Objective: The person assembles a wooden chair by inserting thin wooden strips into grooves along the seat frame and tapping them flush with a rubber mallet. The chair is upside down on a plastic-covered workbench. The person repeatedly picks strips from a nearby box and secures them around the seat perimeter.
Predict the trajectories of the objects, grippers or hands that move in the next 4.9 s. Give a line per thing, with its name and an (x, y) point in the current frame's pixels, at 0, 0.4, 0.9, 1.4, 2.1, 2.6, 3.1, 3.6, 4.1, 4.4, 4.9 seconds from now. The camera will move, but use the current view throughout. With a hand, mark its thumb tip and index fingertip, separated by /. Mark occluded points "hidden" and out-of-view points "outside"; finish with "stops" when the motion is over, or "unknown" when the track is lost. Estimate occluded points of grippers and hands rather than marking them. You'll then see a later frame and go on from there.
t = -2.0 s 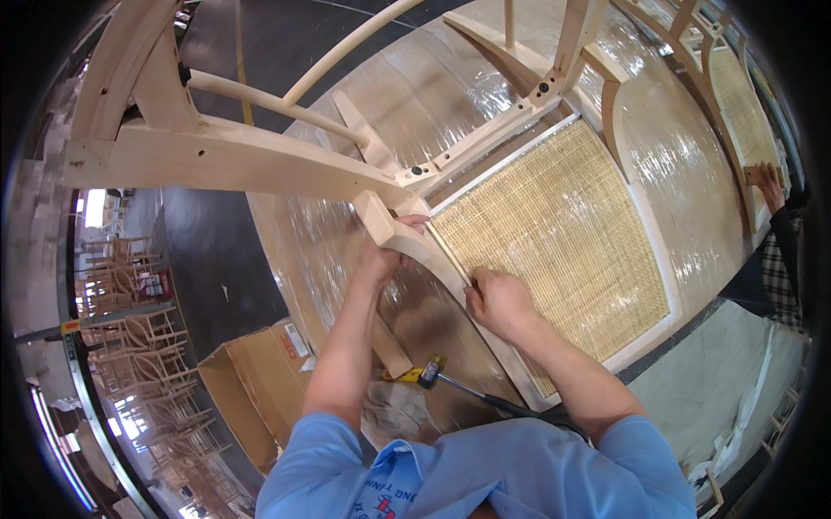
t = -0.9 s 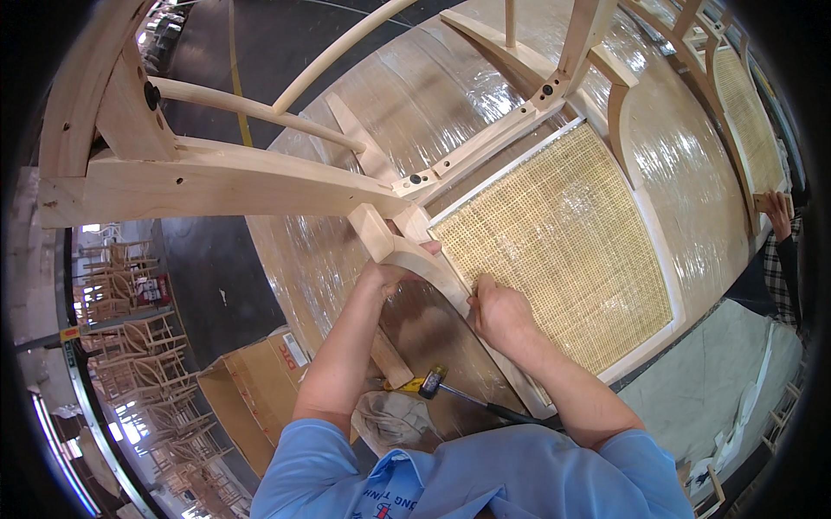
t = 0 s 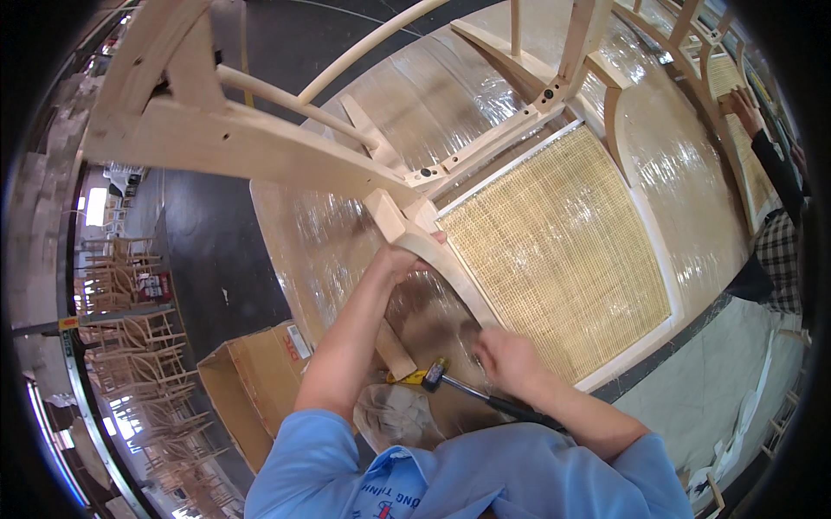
rubber mallet with black grip: (483, 397) (480, 389) (580, 238) (495, 98) (510, 102) stops
thin wooden strip: (482, 296) (499, 302) (497, 300) (488, 304) (485, 296) (487, 297) (484, 298) stops
left hand: (443, 236)/(438, 230) (453, 225)/(447, 222) (439, 219)/(433, 217) (477, 279)/(462, 284) (483, 284)/(471, 285) (475, 268)/(461, 265) (475, 270)/(464, 266) (475, 269)/(465, 264) (477, 275)/(462, 266) (482, 285)/(464, 268) (483, 290)/(460, 273)
right hand: (479, 351)/(483, 343) (493, 401)/(493, 388) (594, 271)/(593, 248) (514, 99)/(498, 91) (445, 214)/(430, 215) (440, 220)/(439, 225) (440, 234)/(456, 241) (440, 232)/(457, 238) (450, 241)/(449, 231) (453, 243)/(445, 234) (454, 253)/(445, 246)

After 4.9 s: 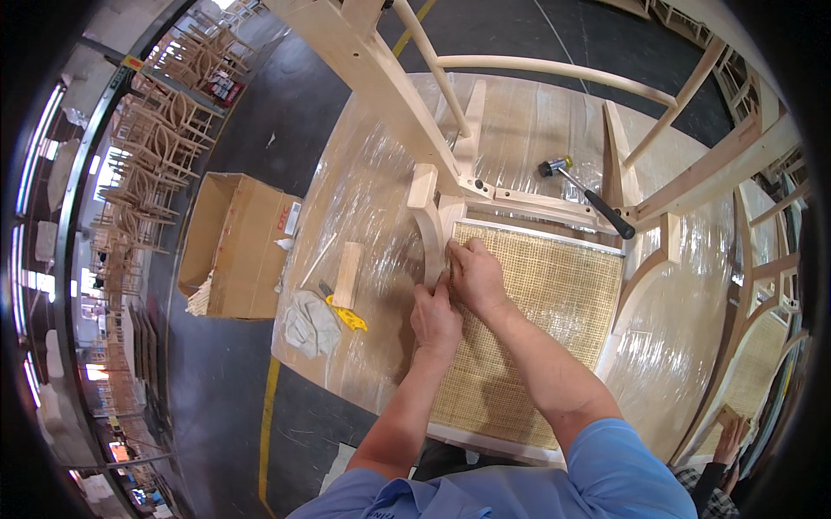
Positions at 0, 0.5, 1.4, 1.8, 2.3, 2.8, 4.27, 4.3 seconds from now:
left hand: (448, 299)/(444, 272) (442, 295)/(440, 274) (453, 299)/(447, 291) (454, 297)/(450, 288) (456, 298)/(454, 292) (460, 298)/(457, 291) (450, 229)/(449, 222) (451, 232)/(450, 225)
right hand: (452, 255)/(450, 245) (461, 239)/(454, 225) (475, 235)/(465, 231) (466, 229)/(448, 232) (470, 231)/(462, 235) (472, 226)/(465, 234) (441, 292)/(450, 291) (441, 293)/(449, 292)

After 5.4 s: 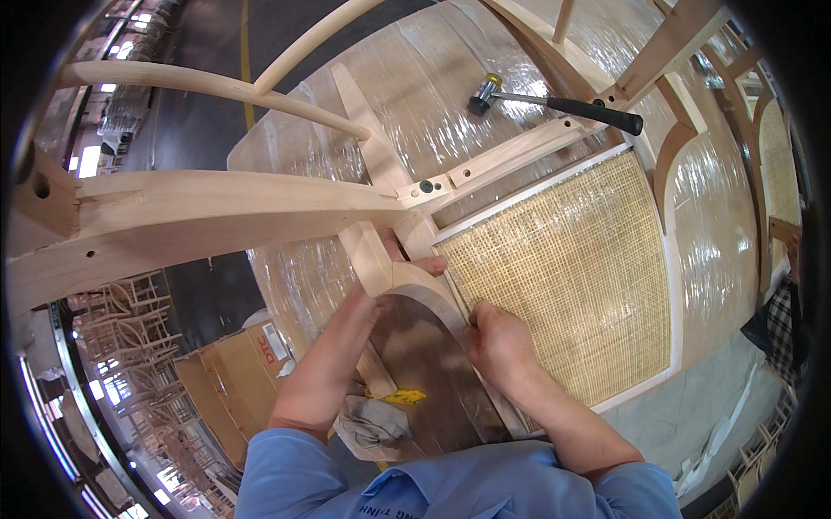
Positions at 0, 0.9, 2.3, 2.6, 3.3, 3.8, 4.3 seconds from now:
rubber mallet with black grip: (551, 103) (551, 103) (516, 261) (516, 256) (517, 258) (521, 257) (523, 270)
thin wooden strip: (475, 327) (480, 331) (495, 331) (495, 328) (494, 330) (494, 334) (490, 338)
left hand: (444, 265)/(423, 220) (449, 263)/(426, 223) (462, 241)/(437, 216) (460, 240)/(439, 208) (459, 241)/(440, 208) (464, 241)/(445, 216) (435, 245)/(440, 221)
right hand: (470, 330)/(479, 325) (478, 325)/(484, 323) (533, 281)/(522, 260) (535, 276)/(522, 254) (537, 277)/(525, 254) (536, 276)/(524, 253) (540, 290)/(528, 264)

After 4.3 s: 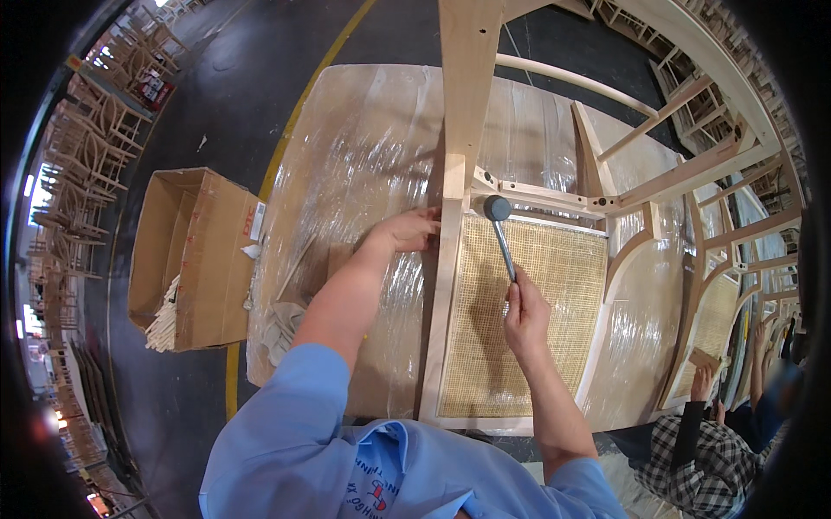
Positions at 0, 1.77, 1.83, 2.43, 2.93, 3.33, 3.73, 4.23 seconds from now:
rubber mallet with black grip: (510, 267) (553, 392) (551, 390) (544, 360) (528, 291) (529, 304) (535, 338) (497, 375)
small wooden block: (340, 257) (458, 184) (461, 187) (475, 210) (465, 217) (466, 223) (462, 240) (455, 262)
left hand: (455, 223)/(461, 215) (453, 228)/(448, 165) (473, 224)/(472, 159) (478, 241)/(478, 190) (467, 246)/(462, 198) (465, 251)/(456, 205) (464, 270)/(459, 223) (460, 292)/(463, 248)
right hand: (514, 287)/(514, 266) (548, 412)/(550, 395) (546, 410)/(548, 392) (539, 385)/(548, 357) (527, 321)/(538, 281) (528, 332)/(537, 292) (527, 366)/(544, 329) (495, 397)/(505, 369)

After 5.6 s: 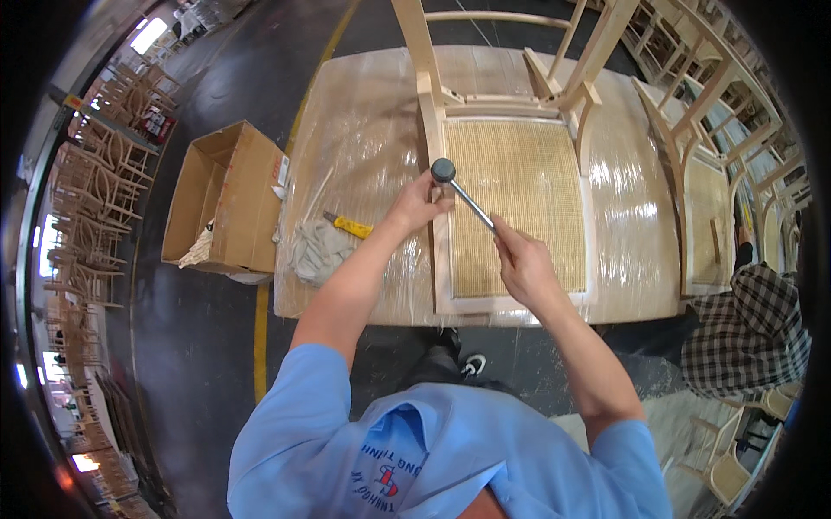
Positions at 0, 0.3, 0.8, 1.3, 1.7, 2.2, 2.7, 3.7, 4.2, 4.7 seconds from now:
rubber mallet with black grip: (490, 224) (506, 179) (504, 202) (498, 246) (491, 254) (487, 271) (500, 277) (492, 332) (533, 305) (522, 209)
small wooden block: (445, 193) (436, 184) (433, 195) (449, 203) (444, 212) (446, 227) (441, 235) (445, 279) (439, 237) (440, 125)
left hand: (451, 201)/(443, 173) (445, 202)/(435, 170) (441, 214)/(433, 183) (456, 225)/(450, 191) (451, 232)/(445, 201) (449, 249)/(441, 221) (449, 258)/(442, 228) (446, 294)/(444, 273) (450, 255)/(443, 223) (447, 140)/(443, 116)
right hand: (498, 242)/(493, 213) (509, 206)/(508, 156) (504, 228)/(504, 183) (504, 270)/(502, 237) (499, 281)/(494, 250) (499, 300)/(492, 265) (503, 308)/(503, 269) (500, 359)/(498, 328) (535, 323)/(539, 293) (521, 228)/(525, 199)

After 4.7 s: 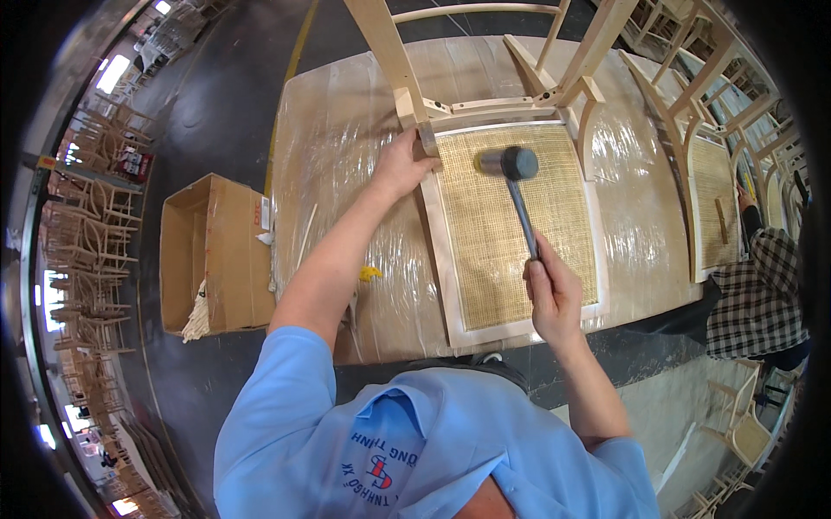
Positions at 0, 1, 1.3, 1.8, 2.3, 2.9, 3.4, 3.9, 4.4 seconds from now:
rubber mallet with black grip: (531, 241) (500, 249) (506, 287) (512, 379) (512, 393) (444, 320) (395, 291) stops
small wooden block: (427, 140) (441, 210) (453, 242) (458, 309) (458, 333) (377, 256) (362, 227) stops
left hand: (438, 160)/(429, 132) (451, 227)/(442, 196) (458, 254)/(446, 224) (458, 318)/(454, 287) (461, 337)/(455, 306) (390, 240)/(371, 226) (340, 307)/(340, 293) (325, 306)/(322, 295) (324, 316)/(324, 300)
right hand: (532, 266)/(534, 233) (510, 270)/(504, 233) (514, 301)/(508, 268) (517, 373)/(515, 347) (512, 392)/(514, 369) (456, 333)/(458, 314) (459, 298)/(457, 294) (609, 271)/(607, 280) (430, 289)/(437, 265)

